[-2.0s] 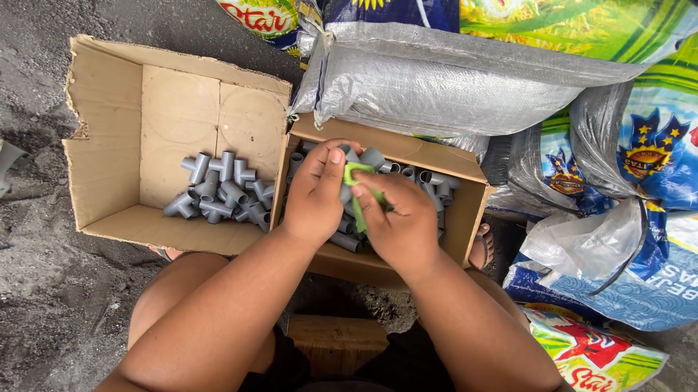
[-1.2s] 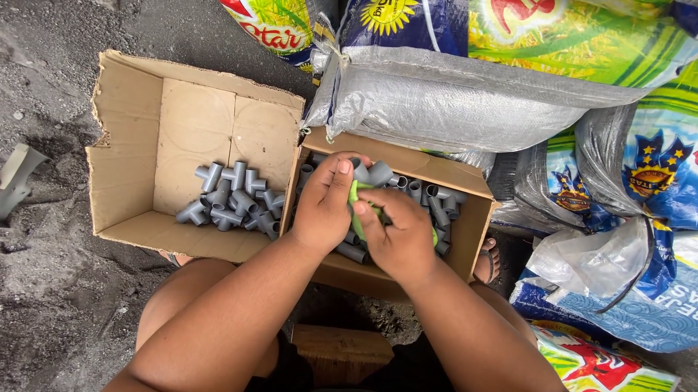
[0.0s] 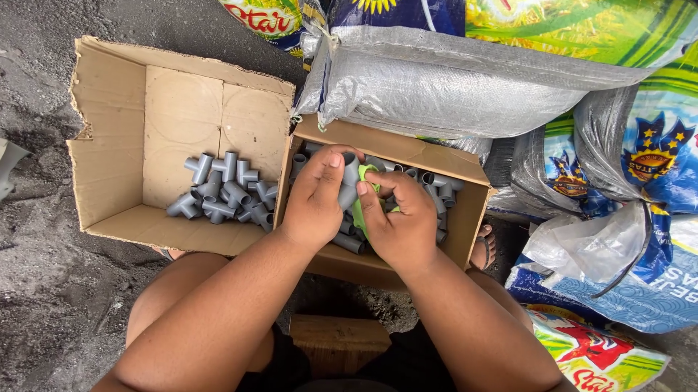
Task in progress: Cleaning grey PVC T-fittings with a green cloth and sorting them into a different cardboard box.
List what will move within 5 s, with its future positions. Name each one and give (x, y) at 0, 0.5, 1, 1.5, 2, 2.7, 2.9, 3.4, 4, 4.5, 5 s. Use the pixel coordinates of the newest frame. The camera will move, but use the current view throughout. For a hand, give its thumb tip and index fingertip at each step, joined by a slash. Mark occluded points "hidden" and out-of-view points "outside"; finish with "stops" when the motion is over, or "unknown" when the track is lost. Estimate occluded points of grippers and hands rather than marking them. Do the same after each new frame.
grey PVC T-fitting: (350, 176) (353, 179) (358, 170) (364, 170) (359, 166) (367, 167) (364, 161) (362, 160) (359, 183) (363, 164) (368, 161)
green cloth: (363, 199) (365, 210) (360, 224) (366, 225) (367, 222) (378, 219) (372, 215) (369, 213) (375, 212) (385, 216) (382, 212)
left hand: (334, 152)/(363, 158) (339, 152)/(365, 159) (343, 153)/(365, 154) (350, 154)/(366, 160) (367, 167)/(370, 155) (370, 182)/(374, 147) (363, 173)/(365, 136) (355, 165)/(361, 133) (352, 158)/(367, 147) (364, 169)/(358, 142) (353, 162)/(366, 145)
right hand: (366, 183)/(367, 174) (363, 180)/(365, 173) (357, 182)/(351, 185) (367, 181)/(374, 175) (373, 172)/(384, 177) (381, 167)/(396, 170) (374, 167)/(393, 167) (370, 175)/(371, 149) (368, 167)/(370, 184) (377, 165)/(367, 165) (369, 169)/(368, 150)

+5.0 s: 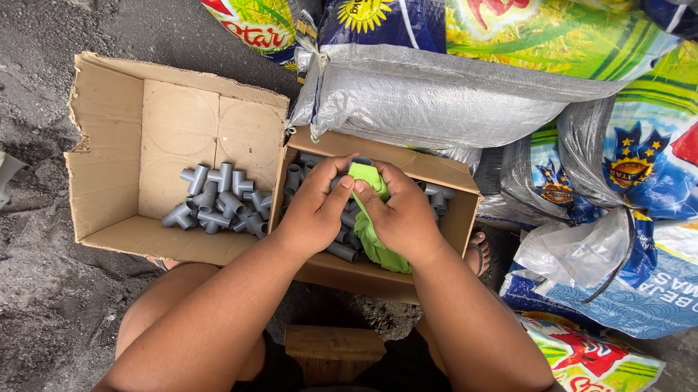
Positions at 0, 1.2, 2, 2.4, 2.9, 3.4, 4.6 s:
grey PVC T-fitting: (359, 171) (358, 178) (355, 185) (355, 182) stops
left hand: (344, 172)/(357, 155) (352, 181)/(356, 164) (348, 188)/(354, 170) (349, 185)/(356, 168) (352, 183)/(358, 165) (346, 177)/(356, 163) (346, 186)/(350, 181)
right hand: (360, 179)/(359, 160) (349, 183)/(352, 172) (347, 194)/(346, 180) (352, 190)/(350, 174) (354, 187)/(352, 174) (346, 194)/(347, 167) (357, 194)/(352, 174)

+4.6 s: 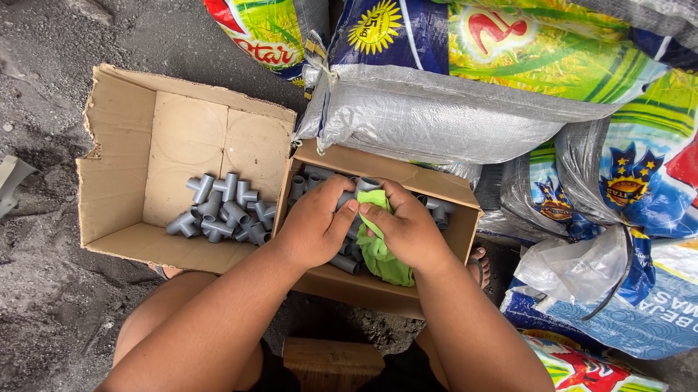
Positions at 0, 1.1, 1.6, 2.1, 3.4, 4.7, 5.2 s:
left hand: (351, 195)/(355, 190) (349, 191)/(354, 193) (349, 191)/(354, 194) (351, 194)/(355, 197) (352, 198)/(356, 196) (354, 199)/(357, 199) (357, 203)/(356, 206)

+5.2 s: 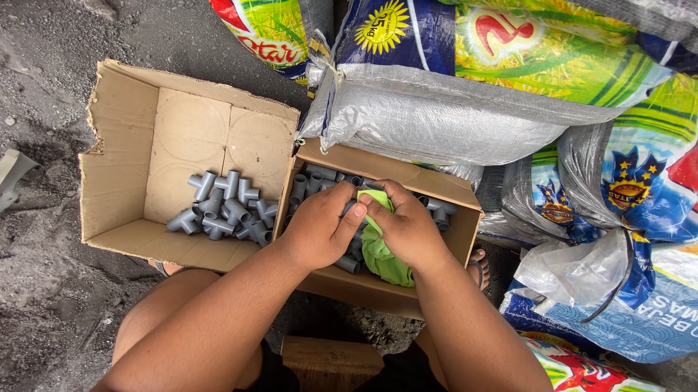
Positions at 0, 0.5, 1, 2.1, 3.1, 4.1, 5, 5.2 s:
grey PVC T-fitting: (361, 198) (367, 197) (360, 198) (359, 186) (344, 201) (343, 198) (353, 196) (351, 193)
green cloth: (378, 240) (381, 242) (379, 241) (390, 232) (369, 222) (365, 211) (384, 234) (382, 221)
left hand: (360, 203)/(359, 206) (357, 199)/(358, 199) (360, 201)/(360, 202) (359, 194)/(348, 178) (338, 166)/(350, 178) (336, 172)/(340, 185) (345, 187)/(351, 182) (343, 185)/(351, 181)
right hand: (365, 195)/(361, 188) (363, 216)/(359, 190) (360, 197)/(356, 190) (382, 187)/(398, 174) (344, 219)/(373, 192) (373, 196)/(356, 183) (373, 194)/(363, 193) (366, 197)/(356, 194)

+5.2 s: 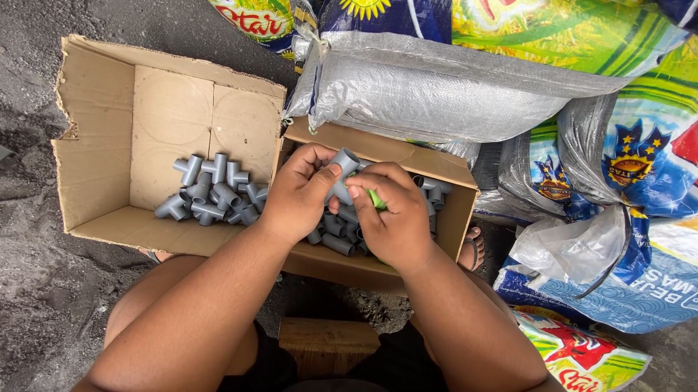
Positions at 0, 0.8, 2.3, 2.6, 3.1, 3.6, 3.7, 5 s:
grey PVC T-fitting: (342, 176) (345, 177) (336, 192) (338, 182) (324, 177) (324, 171) (324, 171) (360, 180)
green cloth: (375, 207) (378, 217) (372, 208) (369, 202) (363, 211) (355, 210) (356, 210) (374, 230)
left hand: (334, 169)/(342, 164) (338, 168)/(344, 164) (329, 146)/(351, 170) (359, 173)/(359, 176) (358, 175)/(358, 152) (348, 173)/(347, 175) (348, 173)/(346, 178) (366, 179)/(338, 190)
right hand: (358, 181)/(347, 179) (363, 171)/(368, 164) (364, 172)/(368, 159) (362, 172)/(362, 162) (367, 170)/(375, 164) (350, 185)/(338, 155) (350, 185)/(338, 152) (365, 201)/(377, 197)

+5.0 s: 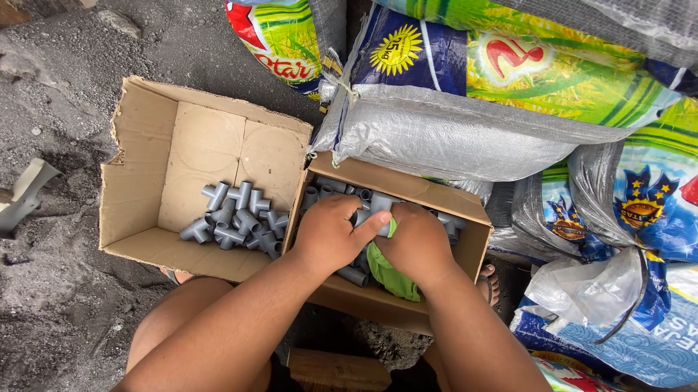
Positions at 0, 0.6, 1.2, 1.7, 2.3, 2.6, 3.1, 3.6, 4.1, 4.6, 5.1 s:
grey PVC T-fitting: (377, 212) (385, 219) (374, 217) (364, 195) (374, 194) (370, 190) (370, 193) (376, 187) (377, 197) stops
green cloth: (389, 261) (394, 268) (389, 261) (383, 249) (389, 246) (381, 245) (380, 246) (386, 244) (385, 248) (377, 240) (369, 239)
left hand: (385, 212)/(357, 221) (387, 233)/(380, 208) (371, 206)/(361, 207) (367, 199)/(353, 189) (374, 206)/(366, 174) (370, 203)/(365, 182) (374, 204)/(367, 183) (372, 197)/(366, 184) (359, 189)/(368, 227) (352, 183)/(364, 227) (360, 197)/(358, 218)
right hand: (381, 233)/(393, 229) (379, 252)/(387, 241) (380, 234)/(392, 221) (386, 213)/(381, 190) (393, 203)/(403, 185) (378, 206)/(378, 198) (384, 207)/(383, 200) (399, 197)/(397, 190) (396, 203)/(390, 199) (373, 216)/(369, 209) (374, 213)/(368, 204)

